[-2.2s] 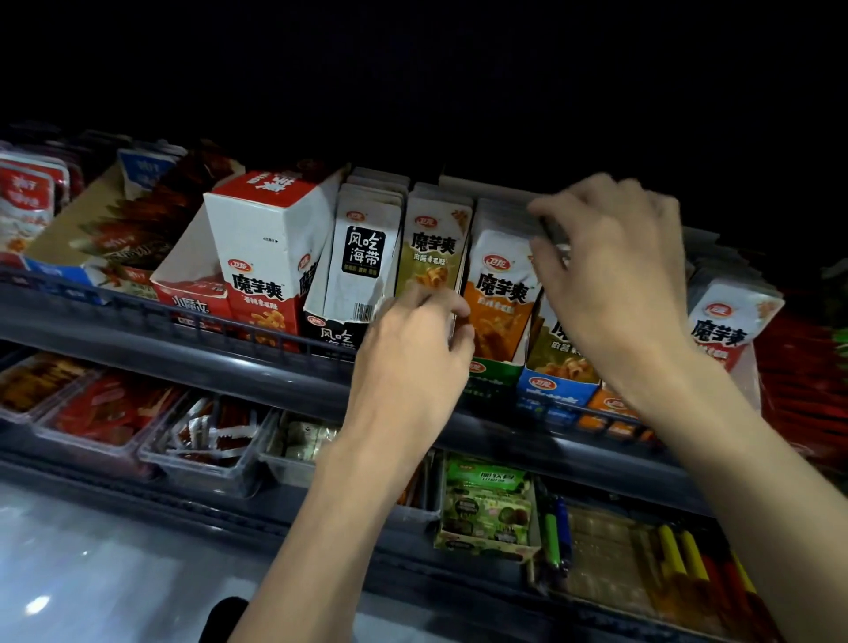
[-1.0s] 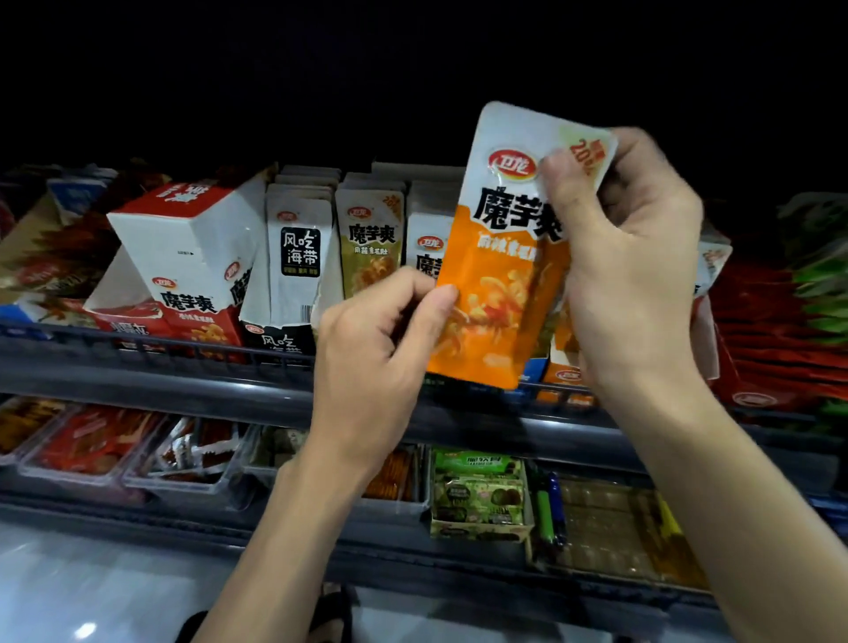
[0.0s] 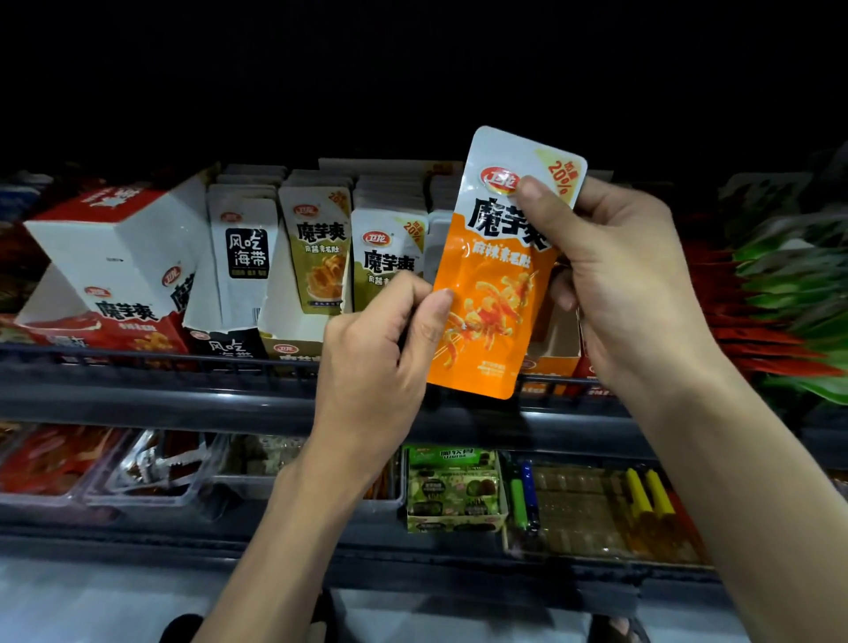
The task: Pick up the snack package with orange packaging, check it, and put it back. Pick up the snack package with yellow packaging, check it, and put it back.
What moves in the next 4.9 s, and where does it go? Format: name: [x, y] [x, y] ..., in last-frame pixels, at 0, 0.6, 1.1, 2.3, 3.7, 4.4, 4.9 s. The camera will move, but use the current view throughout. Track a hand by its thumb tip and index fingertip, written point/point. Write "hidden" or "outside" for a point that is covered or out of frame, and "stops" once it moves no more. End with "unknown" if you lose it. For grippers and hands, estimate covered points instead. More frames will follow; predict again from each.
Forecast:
orange and white snack packet: [504, 262] [582, 229] [574, 251] [532, 276] [536, 261] stops
yellow and white snack packet: [387, 272] [387, 272] [387, 272] [387, 272] [387, 272] [389, 229] [409, 254]
left hand: [448, 296]/[442, 331] [503, 321]/[489, 333] [511, 361]/[511, 341] [508, 356]/[510, 342] [342, 327]/[346, 335] [341, 272]/[339, 264] [333, 264]/[344, 305]
right hand: [535, 189]/[521, 187] [637, 154]/[625, 157] [611, 202]/[636, 171] [548, 300]/[546, 284] [401, 264]/[390, 218] [421, 178]/[420, 170] [448, 186]/[443, 175]

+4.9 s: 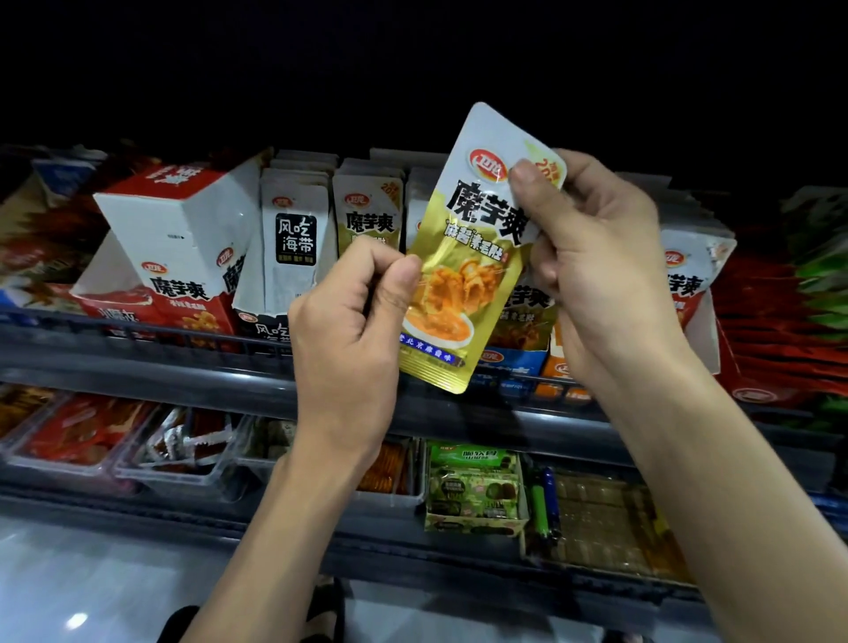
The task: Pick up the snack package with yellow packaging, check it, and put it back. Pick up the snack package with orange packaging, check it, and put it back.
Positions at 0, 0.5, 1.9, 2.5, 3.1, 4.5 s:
yellow and white snack packet: [470, 249] [413, 263] [361, 242] stops
orange and white snack packet: [430, 287] [430, 287] [430, 287] [430, 287] [433, 219] [677, 243]
left hand: [406, 254]/[410, 296] [348, 235]/[363, 266] [329, 307]/[346, 317] [396, 315]/[405, 313] [411, 259]/[376, 225] [568, 358]/[564, 350]
right hand: [526, 181]/[517, 170] [417, 208]/[423, 190] [383, 208]/[349, 161] [467, 249]/[462, 201] [495, 145]/[483, 136] [716, 199]/[741, 174]

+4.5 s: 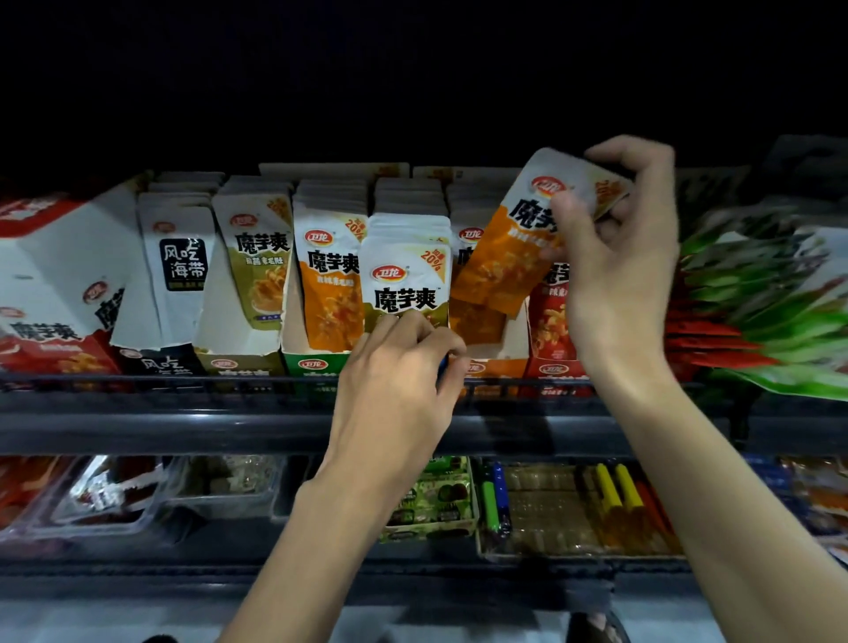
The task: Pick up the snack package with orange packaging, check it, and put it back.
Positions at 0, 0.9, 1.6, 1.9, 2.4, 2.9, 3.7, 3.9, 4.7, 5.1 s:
orange and white snack packet: [530, 236] [480, 282] [476, 280] [476, 280] [482, 281] [482, 277] [471, 284] stops
orange and white snack packet: [333, 278] [333, 278] [333, 278] [333, 278] [333, 278] [333, 278] [333, 278] [333, 278] [311, 212] [379, 253]
left hand: [462, 357]/[460, 350] [466, 361]/[462, 352] [468, 360]/[465, 350] [467, 361]/[464, 348] [459, 362]/[462, 349] [455, 360]/[461, 354] [297, 328]/[306, 331] [295, 329]/[307, 334] [242, 264]/[250, 259] [289, 280]/[296, 342]
right hand: [562, 189]/[584, 163] [503, 285]/[486, 247] [502, 290]/[486, 227] [506, 286]/[482, 221] [495, 316]/[470, 324] [487, 313]/[467, 323] [336, 256]/[343, 202] [342, 256]/[341, 202] [315, 115]/[307, 102] [387, 135]/[396, 118]

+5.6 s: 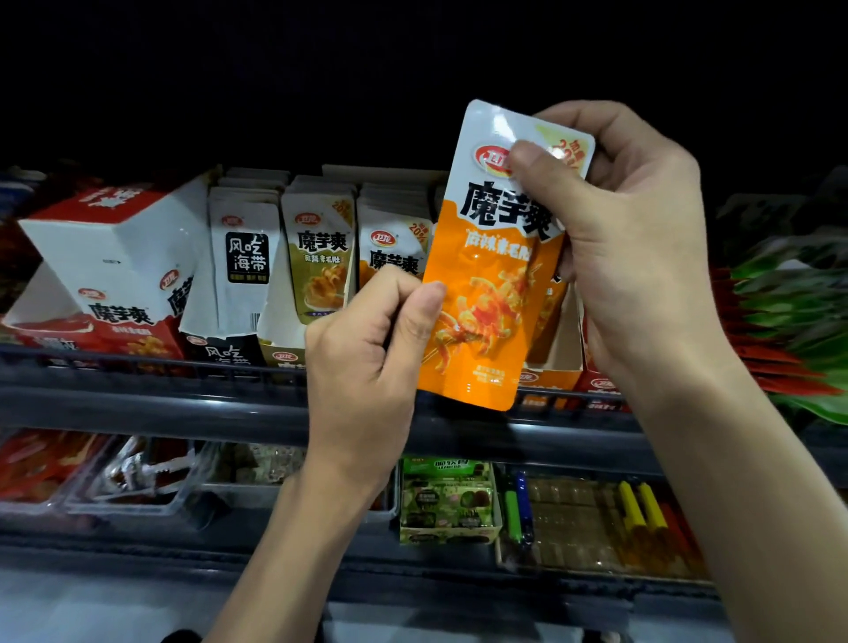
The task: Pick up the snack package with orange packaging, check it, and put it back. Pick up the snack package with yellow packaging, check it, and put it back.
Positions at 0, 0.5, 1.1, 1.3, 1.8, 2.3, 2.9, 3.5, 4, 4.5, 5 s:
orange and white snack packet: [500, 255] [556, 261] [661, 190] [623, 223] [539, 295] [533, 289] [534, 289] [547, 297] stops
orange and white snack packet: [390, 268] [390, 268] [390, 268] [390, 268] [390, 268] [390, 268] [390, 268] [390, 268] [387, 284] [408, 162] [498, 237]
left hand: [429, 286]/[430, 339] [505, 321]/[489, 353] [514, 348]/[513, 347] [514, 372]/[513, 355] [513, 370]/[515, 352] [511, 373]/[513, 357] [496, 367]/[505, 359] [383, 331]/[382, 327] [371, 332]/[377, 333] [357, 277]/[305, 239] [430, 289]/[427, 338]
right hand: [522, 153]/[535, 135] [580, 158]/[594, 143] [710, 118]/[763, 111] [655, 164]/[695, 144] [550, 302]/[556, 237] [570, 303]/[556, 222] [578, 302]/[558, 218] [412, 241]/[425, 195] [407, 259]/[410, 222] [458, 146]/[465, 140] [540, 147]/[548, 126]

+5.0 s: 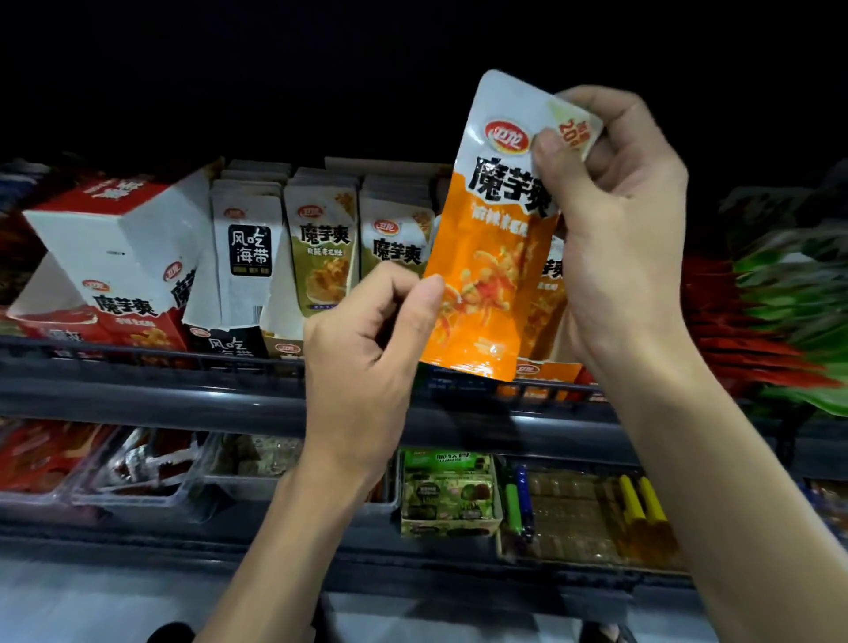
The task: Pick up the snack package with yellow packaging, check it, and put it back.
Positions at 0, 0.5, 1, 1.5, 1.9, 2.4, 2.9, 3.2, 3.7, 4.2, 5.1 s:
orange and white snack packet: [501, 228] [568, 252] [626, 232] [548, 286] [536, 288] stops
yellow and white snack packet: [468, 303] [468, 303] [468, 303] [468, 303] [468, 303] [468, 303] [468, 303] [468, 303] [473, 301] [524, 276] [404, 243]
left hand: [432, 280]/[430, 329] [522, 309]/[504, 334] [520, 350]/[519, 344] [509, 360]/[511, 345] [514, 360]/[517, 344] [513, 361]/[517, 345] [471, 311]/[480, 308] [426, 297]/[416, 277] [438, 300]/[434, 288] [469, 299]/[476, 330] [349, 269]/[357, 297]
right hand: [543, 137]/[551, 116] [597, 169]/[612, 145] [661, 188]/[700, 165] [560, 253]/[570, 221] [561, 312]/[559, 219] [579, 318]/[554, 220] [580, 257]/[579, 204] [510, 268]/[512, 236] [499, 265]/[504, 263] [585, 175]/[569, 206] [415, 199]/[449, 136]

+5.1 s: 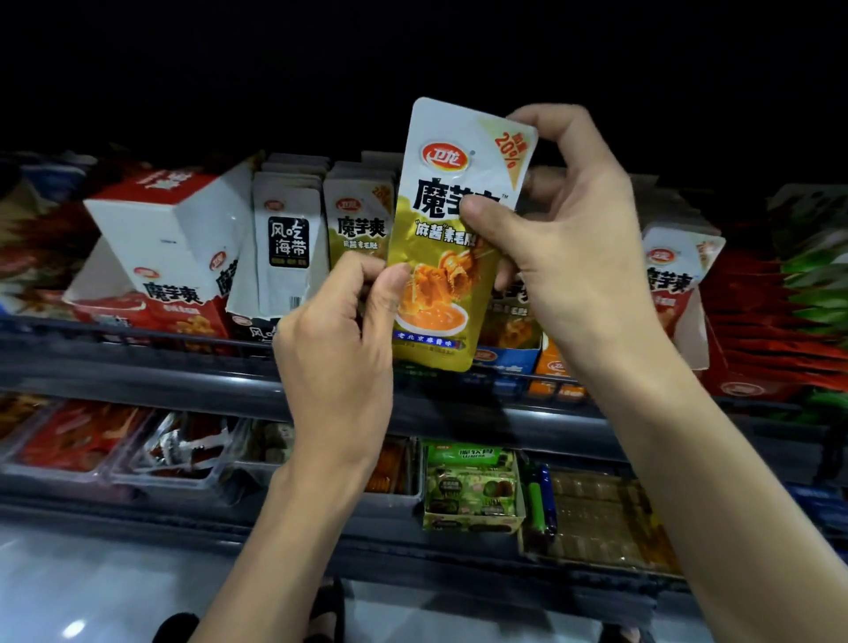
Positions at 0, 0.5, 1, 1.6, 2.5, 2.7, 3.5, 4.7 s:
yellow and white snack packet: [453, 236] [349, 172] [344, 243] [346, 245] [357, 243] stops
yellow and white snack packet: [436, 259] [436, 259] [436, 259] [436, 259] [436, 259] [423, 275] [499, 228] [497, 237]
left hand: [401, 261]/[405, 289] [326, 313]/[329, 305] [333, 316]/[339, 319] [333, 313]/[340, 318] [396, 314]/[396, 303] [397, 313]/[393, 303] [445, 270]/[447, 291] [422, 265]/[424, 301]
right hand: [468, 192]/[505, 129] [381, 161]/[392, 80] [375, 228]/[347, 169] [370, 256]/[346, 251] [462, 234]/[462, 190] [455, 241]/[452, 210] [554, 145]/[529, 159] [538, 166]/[522, 168]

